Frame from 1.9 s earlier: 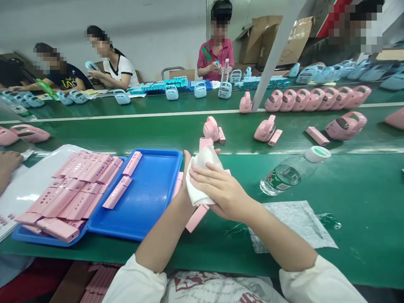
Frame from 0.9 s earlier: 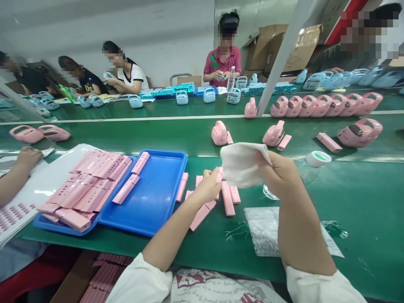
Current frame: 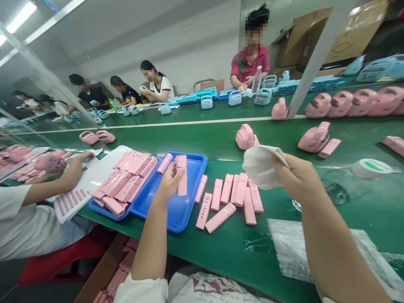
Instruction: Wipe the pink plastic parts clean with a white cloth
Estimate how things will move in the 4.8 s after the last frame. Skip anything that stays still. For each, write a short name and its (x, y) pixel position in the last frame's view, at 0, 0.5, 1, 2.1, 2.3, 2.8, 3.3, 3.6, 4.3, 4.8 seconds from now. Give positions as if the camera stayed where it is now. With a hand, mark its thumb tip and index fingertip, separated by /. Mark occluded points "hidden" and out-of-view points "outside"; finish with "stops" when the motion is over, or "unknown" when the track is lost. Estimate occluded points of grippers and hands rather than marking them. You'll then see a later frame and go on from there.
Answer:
white cloth: (264, 167) (276, 151) (230, 178) (228, 173) (266, 154) (234, 163) (295, 149) (285, 151) (253, 159) (300, 150)
pink plastic stick part: (182, 175) (244, 167) hidden (227, 150) (227, 158) (226, 172) (226, 181) (228, 183) stops
pink plastic stick part: (165, 163) (165, 163) (165, 163) (165, 163) (165, 163) (165, 163) (165, 163) (165, 163) (213, 169) (242, 228)
left hand: (186, 170)/(184, 169) (237, 155)/(243, 161) unknown
right hand: (271, 157)/(263, 164) (299, 151)/(279, 160) (241, 198)/(221, 179) (240, 188)/(221, 182) (283, 148)/(267, 147) (238, 173)/(228, 159) (317, 140)/(315, 134) (299, 141)/(298, 138) (262, 152)/(260, 149) (314, 149)/(305, 143)

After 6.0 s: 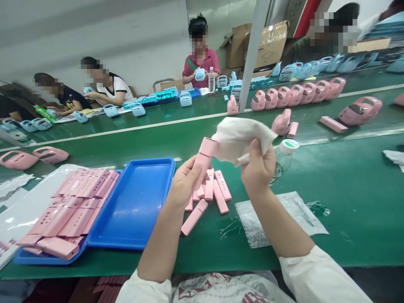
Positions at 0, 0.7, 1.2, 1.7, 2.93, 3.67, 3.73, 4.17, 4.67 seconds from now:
white cloth: (241, 139) (237, 140) (193, 172) (227, 145) (217, 147) (218, 162) (217, 161) (216, 166) hidden
pink plastic stick part: (201, 163) (200, 163) (202, 149) (199, 163) (208, 165) (219, 185) (217, 185) (204, 199) (204, 199)
empty blue tray: (134, 203) (134, 203) (134, 203) (134, 203) (134, 203) (134, 203) (134, 203) (136, 208) (133, 214)
left hand: (202, 161)/(208, 155) (205, 161)/(207, 162) (198, 162)/(203, 161) (200, 159)/(204, 159) (213, 163)/(208, 154) (118, 253)/(110, 257) (120, 257)/(109, 259) (132, 231)/(132, 235) (114, 261)/(121, 246)
right hand: (252, 143)/(245, 132) (255, 135)/(240, 129) (199, 191)/(182, 177) (239, 142)/(223, 131) (217, 150)/(208, 145) (218, 163)/(218, 169) (217, 160)/(217, 166) (210, 164)/(216, 165) unknown

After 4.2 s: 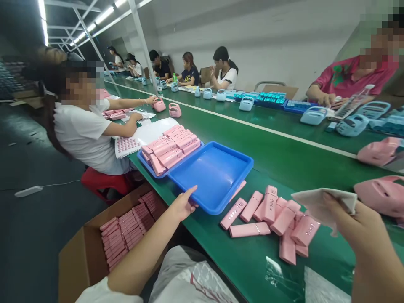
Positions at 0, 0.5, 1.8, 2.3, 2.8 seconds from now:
white cloth: (323, 205) hidden hidden hidden (207, 185)
empty blue tray: (211, 176) (212, 180) (70, 186) (78, 186) (111, 150)
blue tray of pink parts: (170, 151) (170, 151) hidden hidden (183, 164)
left hand: (198, 188)/(195, 191) (185, 197)/(189, 191) (74, 222)/(67, 209) (82, 218)/(75, 205) (106, 173)/(106, 165)

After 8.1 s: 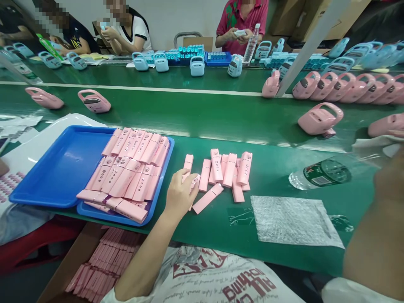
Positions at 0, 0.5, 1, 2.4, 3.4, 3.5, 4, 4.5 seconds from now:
white cloth: hidden (263, 180) (246, 174) (242, 182) (219, 189) (245, 173) (250, 174) (226, 184)
pink plastic stick part: (244, 168) (244, 168) (234, 166) (210, 156) stops
pink plastic stick part: hidden hidden hidden (139, 168) (210, 194) (211, 186) (217, 186) hidden
left hand: (195, 182)/(197, 176) (204, 185)/(204, 171) (200, 181)/(196, 167) (147, 164)/(140, 160) (191, 166)/(221, 171) (208, 170)/(220, 174) (216, 171)/(229, 184) unknown

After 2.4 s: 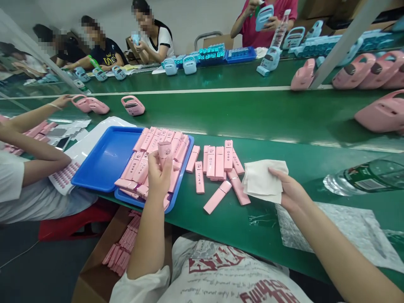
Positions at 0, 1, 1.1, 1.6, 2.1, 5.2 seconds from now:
white cloth: (264, 180) (239, 184) (268, 170) (274, 171) (247, 179) (246, 181)
pink plastic stick part: (165, 160) (229, 189) (230, 180) (237, 181) hidden (236, 196)
left hand: (171, 156)/(165, 153) (211, 160)/(241, 167) (228, 164)/(239, 169) (236, 166)/(249, 180) unknown
right hand: (265, 169)/(259, 167) (244, 205)/(227, 189) (275, 172)/(260, 162) (288, 169)/(271, 163) (250, 197)/(236, 182) (248, 199)/(235, 183)

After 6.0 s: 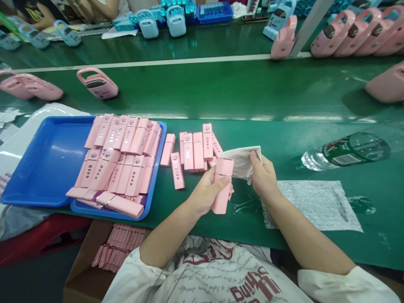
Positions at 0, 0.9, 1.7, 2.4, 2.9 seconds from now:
white cloth: (242, 162) (241, 168) (243, 170) (245, 171) (243, 181)
pink plastic stick part: (208, 141) (208, 141) (208, 132) (220, 149) (217, 152)
pink plastic stick part: (222, 186) (161, 181) (161, 183) stops
left hand: (232, 176)/(231, 168) (167, 189)/(170, 174) (176, 173)/(176, 158) (198, 169)/(199, 149) (185, 168)/(189, 147)
right hand: (252, 150)/(238, 154) (246, 155)/(241, 149) (183, 153)/(194, 124) (225, 150)/(224, 138) (218, 165)/(220, 157)

